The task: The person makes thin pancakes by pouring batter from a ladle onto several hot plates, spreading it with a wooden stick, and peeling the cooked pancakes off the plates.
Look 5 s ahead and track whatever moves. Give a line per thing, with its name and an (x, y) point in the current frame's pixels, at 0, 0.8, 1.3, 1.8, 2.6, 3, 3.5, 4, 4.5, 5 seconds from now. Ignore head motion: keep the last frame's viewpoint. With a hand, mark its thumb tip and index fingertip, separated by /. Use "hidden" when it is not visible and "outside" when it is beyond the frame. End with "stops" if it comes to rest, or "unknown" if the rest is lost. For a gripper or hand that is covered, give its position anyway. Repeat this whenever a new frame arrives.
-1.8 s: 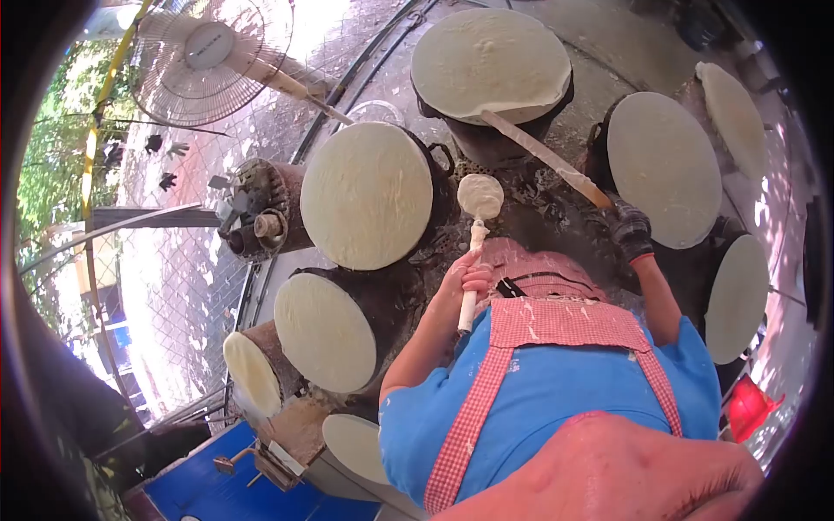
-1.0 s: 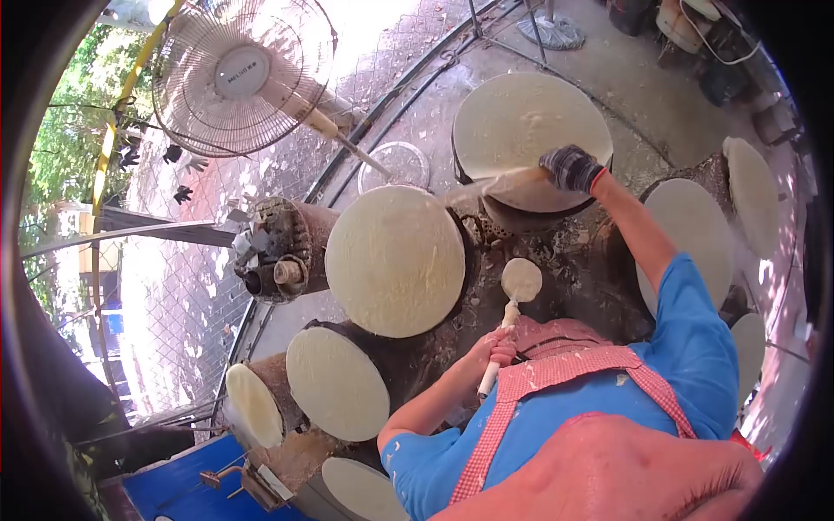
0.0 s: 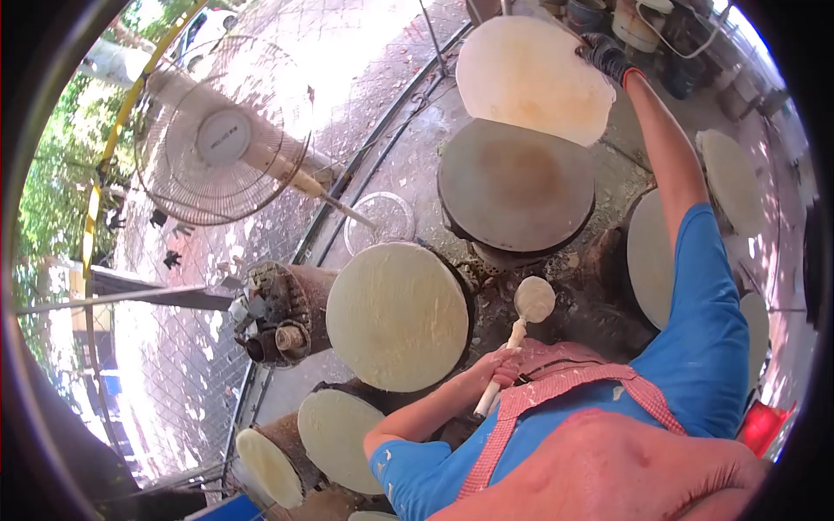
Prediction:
metal ladle with batter-coated handle: (517, 335) (622, 312) (637, 317) (540, 437) outside outside outside outside outside outside
long flat wooden stick: (560, 26) (770, 215) (698, 218) (544, 230) (433, 516) outside outside outside outside outside
thin round pancake: (534, 78) (737, 179) (725, 178) stops
left hand: (518, 350)/(510, 357) (606, 335)/(620, 330) (631, 338)/(640, 329) (542, 444)/(545, 438) outside outside outside outside outside outside
right hand: (576, 51)/(577, 45) (758, 216)/(757, 216) (749, 229)/(748, 234) (600, 254)/(593, 249) (453, 483)/(449, 479) outside outside outside outside outside

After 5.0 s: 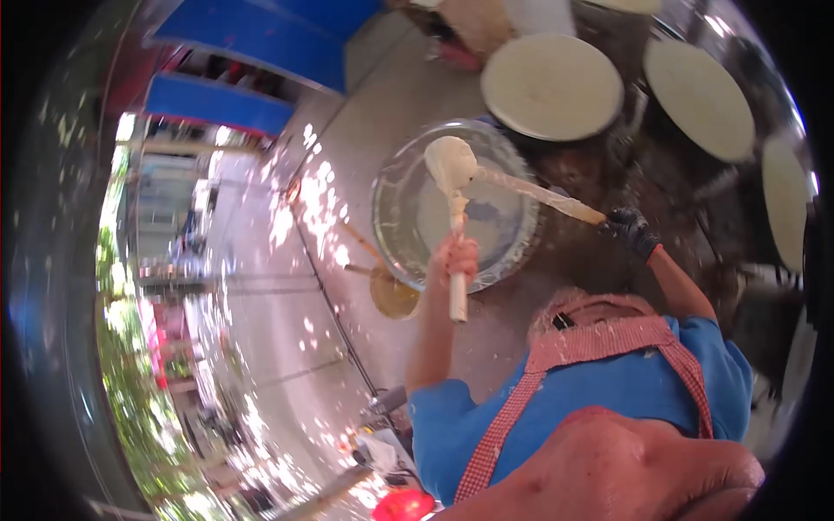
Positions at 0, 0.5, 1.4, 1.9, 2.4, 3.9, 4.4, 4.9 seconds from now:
metal ladle with batter-coated handle: (457, 214) (734, 229) hidden hidden hidden hidden (806, 261) (799, 239)
long flat wooden stick: (537, 194) (728, 274) hidden hidden hidden (798, 341) (789, 351) (772, 378)
left hand: (453, 236)/(464, 224) (728, 224)/(739, 233) unknown
right hand: (603, 229)/(607, 223) (725, 342)/(725, 343) (780, 405)/(779, 404) unknown

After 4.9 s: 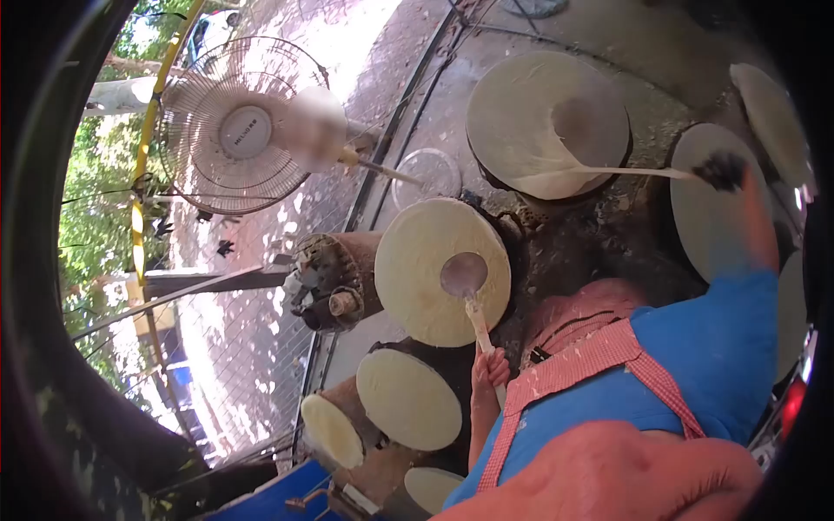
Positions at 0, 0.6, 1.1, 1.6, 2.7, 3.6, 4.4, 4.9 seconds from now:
metal ladle with batter-coated handle: (474, 314) (464, 349) (481, 343) (522, 300) (490, 304) (533, 201) (545, 412) (536, 482)
long flat wooden stick: (615, 171) (598, 199) (610, 181) (603, 199) (624, 95) (585, 183) (553, 255) (494, 416)
left hand: (485, 349)/(485, 329) (464, 392)/(471, 362) (484, 377)/(483, 386) (514, 333)/(521, 328) (490, 333)/(496, 311) (542, 215)/(542, 226) (550, 419)/(552, 413) (547, 486)/(549, 480)
right hand: (702, 162)/(697, 158) (621, 263)/(626, 259) (620, 213)/(622, 205) (634, 238)/(634, 228) (648, 144)/(647, 136) (636, 239)/(635, 233) (613, 280)/(610, 274) (548, 402)/(539, 392)

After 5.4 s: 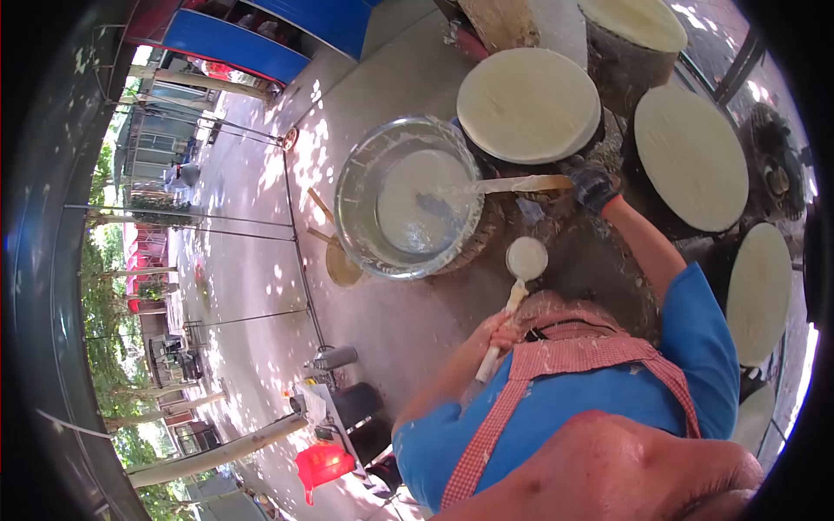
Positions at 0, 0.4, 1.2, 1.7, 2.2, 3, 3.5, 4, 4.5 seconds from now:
metal ladle with batter-coated handle: (516, 296) (482, 264) (551, 184) (555, 178) (578, 193) (662, 319) (638, 324) stops
long flat wooden stick: (508, 185) (492, 155) outside (697, 17) (725, 154) (693, 385) (710, 251) (714, 258) hidden
thin round pancake: (528, 106) (524, 103) outside (633, 11) (648, 21) stops
thin round pancake: (758, 294) (758, 294) (758, 294) (758, 294) (758, 294) (758, 294) (758, 294) (760, 295) (806, 305)
left hand: (513, 311)/(522, 317) (476, 282)/(480, 290) (539, 209)/(552, 216) (541, 196)/(561, 205) (556, 205)/(549, 221) (642, 328)/(647, 330) (618, 334)/(627, 337) stops
right hand: (574, 183)/(568, 168) (544, 134)/(539, 128) outside (680, 32)/(680, 41) (724, 219)/(726, 226) (657, 440)/(666, 441) (725, 314)/(729, 306) (729, 317)/(737, 309) unknown

